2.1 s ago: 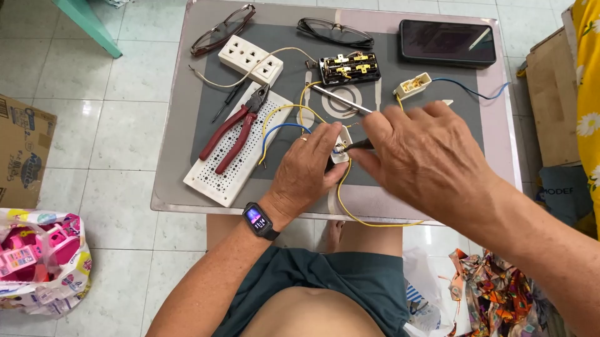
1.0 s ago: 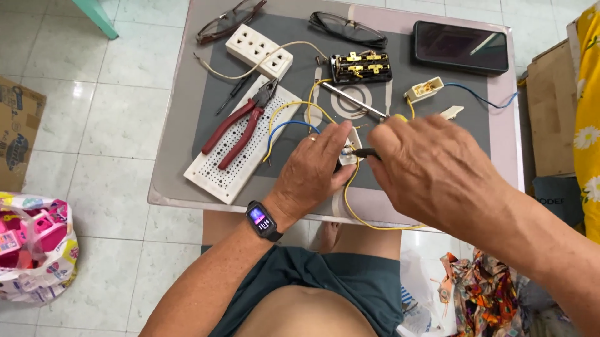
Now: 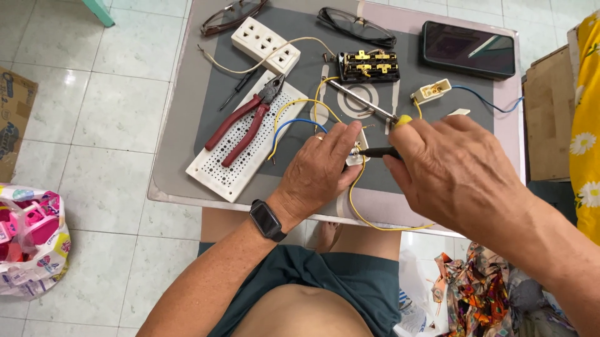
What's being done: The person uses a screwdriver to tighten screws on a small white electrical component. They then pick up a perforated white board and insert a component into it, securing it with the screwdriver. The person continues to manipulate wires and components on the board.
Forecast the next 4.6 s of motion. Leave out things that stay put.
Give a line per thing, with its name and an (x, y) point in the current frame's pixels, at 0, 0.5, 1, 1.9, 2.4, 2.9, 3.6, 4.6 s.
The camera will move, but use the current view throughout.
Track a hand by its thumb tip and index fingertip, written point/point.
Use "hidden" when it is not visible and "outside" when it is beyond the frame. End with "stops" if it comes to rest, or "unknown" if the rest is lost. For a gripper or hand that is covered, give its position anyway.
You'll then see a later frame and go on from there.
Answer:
small black screwdriver with blue cap: (382, 152) (379, 150) (381, 155) (371, 182) stops
large yellow and black screwdriver: (398, 121) (398, 121) (398, 121) (416, 129) (526, 54) (540, 87) (504, 114) (498, 153)
left hand: (357, 161)/(358, 124) (358, 159)/(358, 123) (357, 160)/(359, 125) (366, 159)/(354, 141) (357, 154)/(351, 136) (352, 160)/(353, 126) stops
right hand: (386, 154)/(411, 154) (388, 140)/(427, 149) (376, 157)/(411, 163) (435, 155)/(451, 129) (555, 39)/(582, 19) (567, 72)/(560, 48) (509, 110)/(587, 60) (516, 162)/(599, 122)

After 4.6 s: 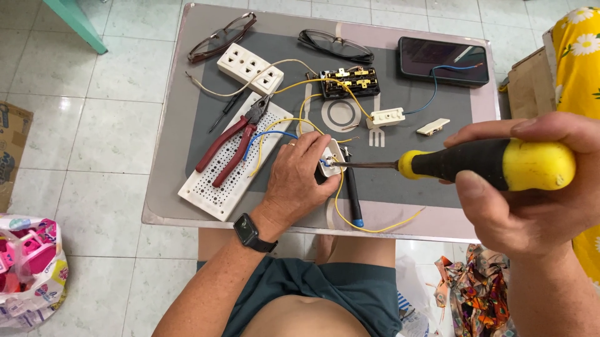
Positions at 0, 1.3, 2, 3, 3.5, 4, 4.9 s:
large yellow and black screwdriver: (450, 164) (402, 178) (419, 150) (416, 177) (418, 183) (422, 186) (453, 188)
right hand: (465, 172)/(528, 134) (415, 193)/(443, 99) (410, 182)/(446, 79) (416, 202)/(437, 113) (431, 207)/(436, 150) (403, 205)/(439, 173) (468, 206)/(496, 203)

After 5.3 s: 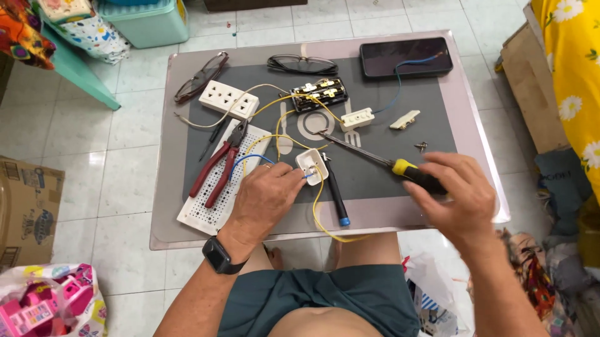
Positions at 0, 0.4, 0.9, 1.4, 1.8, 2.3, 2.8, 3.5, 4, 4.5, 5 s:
white switch box with blue and yellow wires: (312, 167) (321, 170) (344, 178) (414, 197) outside (477, 110) (411, 124) stops
small black screwdriver with blue cap: (336, 194) (336, 194) (336, 194) (336, 194) (336, 197) (316, 171) (362, 122) (342, 141) stops
black socket block with brass contacts: (319, 95) (319, 95) (319, 95) (319, 95) (319, 95) (319, 95) (319, 95) (319, 94) (315, 58) outside (210, 79)
left hand: (302, 178)/(296, 181) (312, 190)/(313, 187) (329, 197)/(330, 195) (344, 219)/(338, 219) (356, 210)/(333, 180) (311, 186)/(318, 156) (345, 128)/(347, 112) (307, 100)/(310, 78) (303, 80)/(309, 40) outside (201, 101)/(190, 47)
right hand: (404, 183)/(417, 168) (330, 174)/(325, 159) (351, 180)/(344, 172) (411, 219)/(427, 198) outside (474, 123)/(476, 97) (416, 107)/(427, 83) (406, 199)/(400, 188) (364, 215)/(359, 210) stops

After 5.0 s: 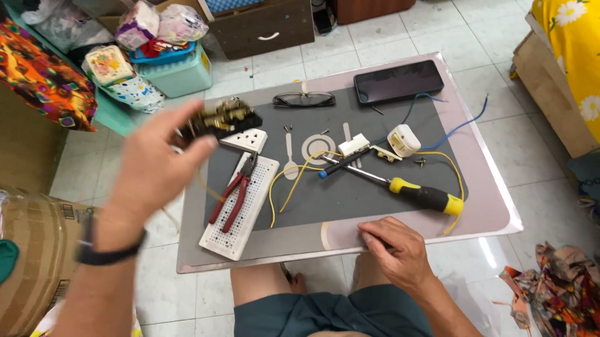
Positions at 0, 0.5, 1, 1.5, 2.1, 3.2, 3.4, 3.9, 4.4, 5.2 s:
small black screwdriver with blue cap: (343, 163) (343, 163) (343, 163) (343, 163) (343, 163) (343, 163) (343, 163) (331, 132) stops
large yellow and black screwdriver: (410, 191) (410, 191) (410, 191) (420, 204) (398, 111) (348, 115) (342, 118) (334, 117) stops
black socket block with brass contacts: (218, 122) (262, 148) stops
left hand: (212, 140)/(202, 99) (261, 167)/(243, 137) (289, 171)/(282, 154) (398, 201)/(414, 197) (370, 120)/(404, 113) (332, 117)/(349, 106) (326, 119)/(339, 112) (310, 132)/(313, 132) (314, 143)/(309, 145) (230, 244)/(210, 198)
right hand: (366, 234)/(359, 228) (367, 232)/(361, 227) (377, 241)/(369, 236) (546, 251)/(534, 238) (442, 186)/(452, 168) (369, 134)/(364, 129) (390, 147)/(391, 140) (382, 111)/(390, 116) (372, 144)/(378, 144) (328, 245)/(317, 229)

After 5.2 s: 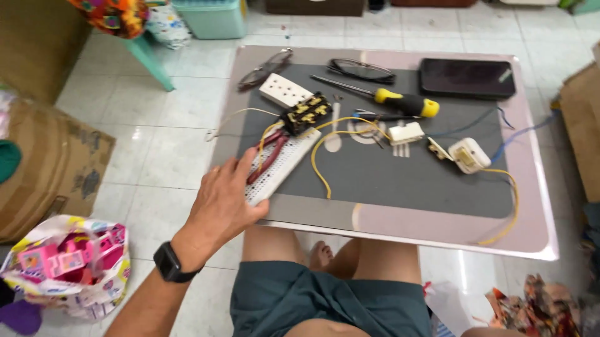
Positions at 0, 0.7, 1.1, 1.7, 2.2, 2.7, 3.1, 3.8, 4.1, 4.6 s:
cream rectangular fuse holder with wires: (406, 133) (406, 133) (406, 133) (406, 133) (406, 120) (392, 82) outside (297, 108) (346, 121) (364, 133)
white perforated board: (279, 168) (200, 191) (360, 212) (396, 217) (390, 221) (390, 215) (390, 213) (389, 209) (392, 212) (403, 217)
left hand: (261, 201)/(251, 149) (160, 207)/(178, 146) (339, 263)/(329, 212) (380, 164)/(380, 156) (391, 129)/(400, 116) (389, 99)/(376, 85) (305, 11)/outside (287, 119)/(281, 101) (336, 138)/(327, 108) (349, 146)/(353, 127)
right hand: (381, 227)/(376, 207) (388, 300)/(364, 301) (426, 279)/(407, 279) (415, 265)/(428, 241) (406, 276)/(418, 246) (409, 272)/(419, 241) (418, 269)/(418, 242) (414, 269)/(416, 242) (415, 270)/(420, 242) (474, 227)/(499, 208)

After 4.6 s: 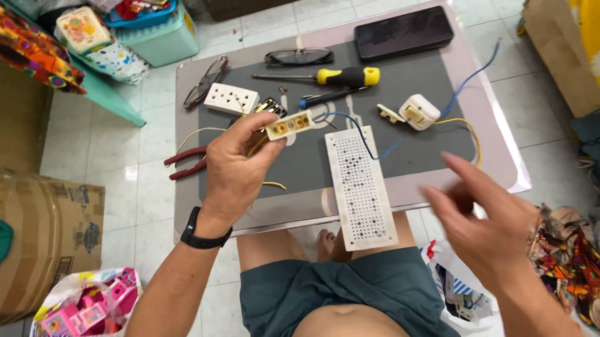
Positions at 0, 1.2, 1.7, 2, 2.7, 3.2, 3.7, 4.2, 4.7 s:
cream rectangular fuse holder with wires: (290, 124) (359, 132) (280, 65) (274, 69) (297, 167) hidden hidden hidden hidden
left hand: (283, 140)/(279, 121) (352, 160)/(363, 90) (277, 80)/(273, 64) (271, 84)/(270, 71) (298, 188)/(302, 153) (333, 144)/(327, 157) (324, 134)/(321, 141) stops
right hand: (428, 185)/(444, 159) (354, 152)/(339, 133) (396, 126)/(370, 139) (380, 138)/(349, 155) (372, 189)/(363, 175) (395, 228)/(392, 233) (370, 237)/(367, 228) (371, 242)/(370, 231) (370, 243)/(371, 232)

